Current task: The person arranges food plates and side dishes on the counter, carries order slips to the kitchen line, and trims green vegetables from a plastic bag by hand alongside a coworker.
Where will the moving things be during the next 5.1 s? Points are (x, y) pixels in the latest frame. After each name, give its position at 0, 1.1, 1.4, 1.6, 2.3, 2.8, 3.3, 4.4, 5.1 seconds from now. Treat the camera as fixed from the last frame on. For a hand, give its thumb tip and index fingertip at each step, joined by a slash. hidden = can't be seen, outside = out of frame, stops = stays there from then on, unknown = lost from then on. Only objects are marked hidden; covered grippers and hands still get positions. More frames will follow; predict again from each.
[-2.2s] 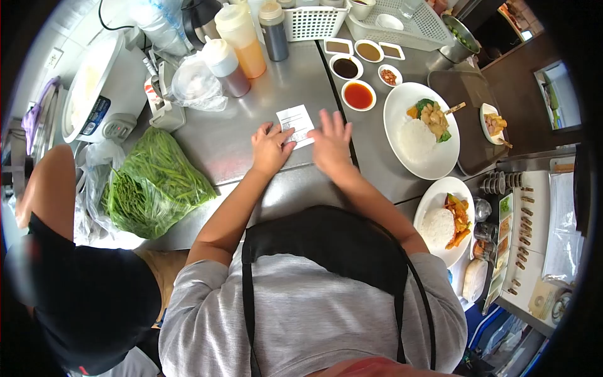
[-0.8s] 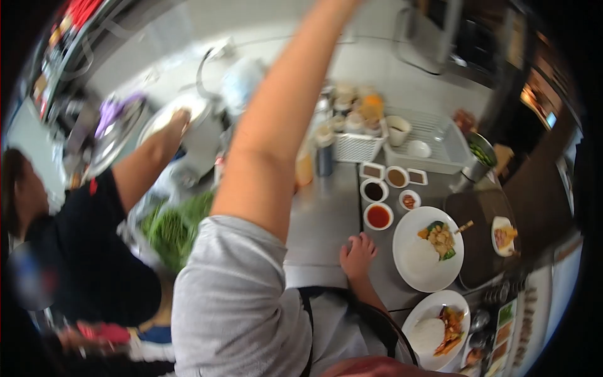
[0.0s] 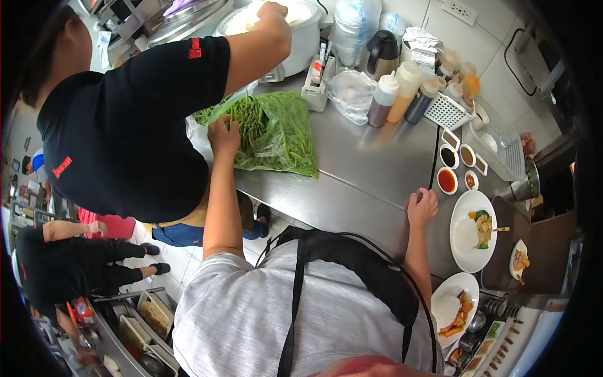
small bunch of green beans: hidden hidden (298, 116) (338, 150) (325, 158) (323, 143) (293, 135) (262, 82) (298, 111)
left hand: (236, 123)/(230, 119) (236, 97)/(230, 106) (288, 120)/(282, 122) (317, 148)/(311, 148) (319, 158)/(317, 159) (322, 146)/(325, 149) (294, 142)/(294, 146) (262, 88)/(255, 86) (299, 109)/(301, 113)
right hand: (416, 196)/(423, 190) (358, 180)/(365, 172) (356, 166)/(360, 154) (354, 164)/(358, 154) (336, 155)/(335, 159) (329, 167)/(323, 168) (322, 143)/(318, 145) (292, 115)/(292, 106) (326, 117)/(320, 118)

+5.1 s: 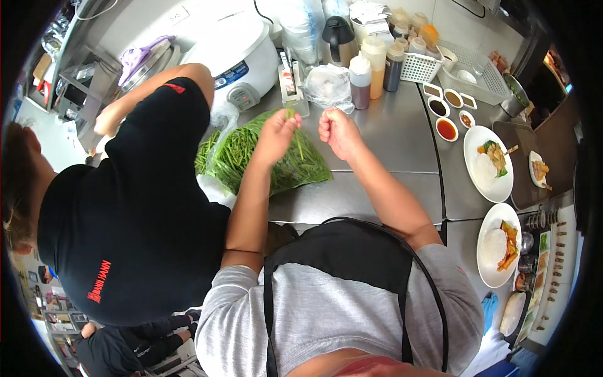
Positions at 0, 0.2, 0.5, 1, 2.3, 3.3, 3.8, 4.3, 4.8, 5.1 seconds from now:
small bunch of green beans: (293, 124) (292, 126) (285, 125) (208, 149) (252, 164) (278, 137) (307, 146) (305, 152) (311, 147) (305, 148)
left hand: (293, 122)/(297, 125) (286, 115)/(291, 118) (280, 124)/(284, 125) (214, 143)/(216, 139) (253, 169)/(247, 171) (279, 146)/(274, 149) (305, 155)/(298, 161) (307, 138)/(311, 140) (303, 124)/(309, 130) (292, 129)/(297, 132)
right hand: (321, 119)/(316, 123) (313, 144)/(307, 147) (308, 137)/(307, 142) (265, 111)/(264, 116) (337, 143)/(333, 142) (291, 137)/(292, 135) (322, 135)/(319, 135) (344, 142)/(343, 141) (329, 165)/(327, 170) (338, 167)/(335, 170)

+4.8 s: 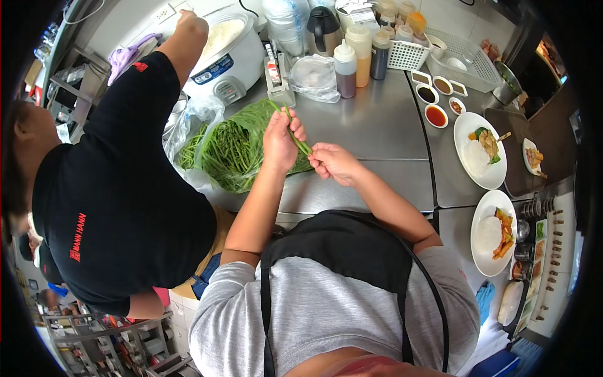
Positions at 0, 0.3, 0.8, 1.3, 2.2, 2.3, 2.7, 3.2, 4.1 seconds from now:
small bunch of green beans: (293, 135) (288, 137) (273, 141) (267, 134) (257, 124) (256, 123) (301, 120) (293, 116) (226, 154)
left hand: (285, 112)/(291, 117) (275, 118)/(280, 121) (270, 141)/(275, 140) (235, 160)/(233, 163) (247, 128)/(244, 125) (254, 127)/(251, 126) (300, 125)/(295, 123) (298, 118)/(291, 109) (229, 145)/(229, 142)
right hand: (313, 153)/(311, 158) (322, 155)/(319, 157) (279, 147)/(278, 153) (238, 134)/(240, 136) (260, 120)/(257, 116) (269, 119)/(265, 115) (309, 124)/(305, 125) (312, 155)/(307, 156) (249, 121)/(248, 127)

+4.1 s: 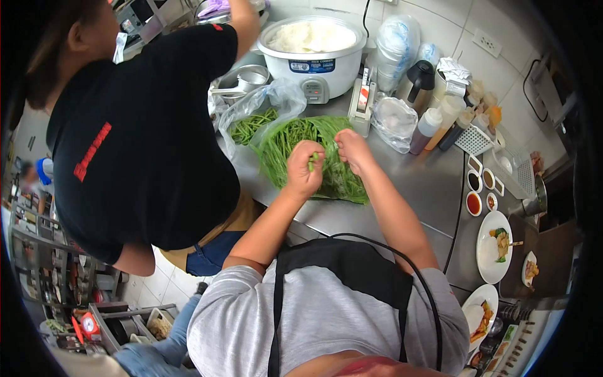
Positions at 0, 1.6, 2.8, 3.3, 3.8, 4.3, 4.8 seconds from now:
left hand: (321, 152)/(320, 149) (250, 133)/(244, 127) (310, 149)/(302, 138) (322, 155)/(320, 151) (318, 157)/(315, 155) (315, 146)/(308, 146) (321, 146)/(314, 145)
right hand: (337, 136)/(332, 140) (425, 216)/(426, 214) stops

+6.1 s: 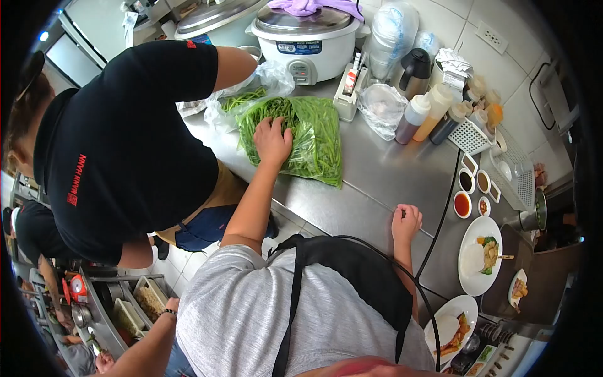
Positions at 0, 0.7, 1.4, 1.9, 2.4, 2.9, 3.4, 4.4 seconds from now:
small bunch of green beans: hidden hidden hidden hidden (301, 118) (302, 135) (260, 118) (232, 110)
left hand: (287, 130)/(281, 119) (287, 131)/(280, 119) (280, 133)/(275, 133) (280, 123)/(272, 124) (294, 125)/(294, 121) (293, 138)/(294, 135) (256, 108)/(259, 108) (241, 109)/(240, 106)

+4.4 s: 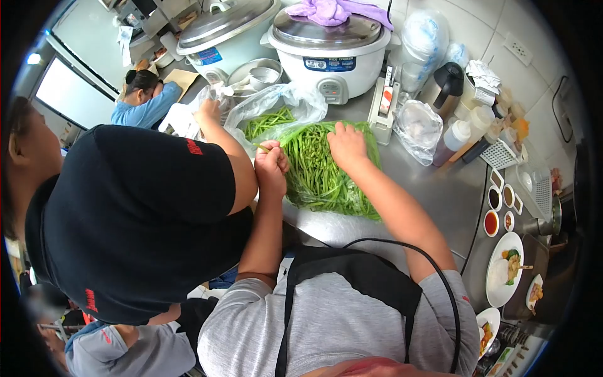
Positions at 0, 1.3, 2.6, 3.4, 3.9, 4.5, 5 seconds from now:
small bunch of green beans: (267, 150) (315, 137) (291, 157) (317, 155) (279, 142) (265, 153) hidden
left hand: (278, 148)/(276, 144) (308, 144)/(312, 143) (296, 150)/(301, 159) (325, 158)/(330, 163) (285, 139)/(295, 140) (277, 145)/(288, 147) (294, 156)/(289, 156)
right hand: (336, 143)/(336, 142) (332, 135)/(333, 137) (327, 157)/(334, 157) (332, 130)/(339, 129) (321, 155)/(316, 155) (335, 146)/(339, 145) (327, 157)/(334, 155)

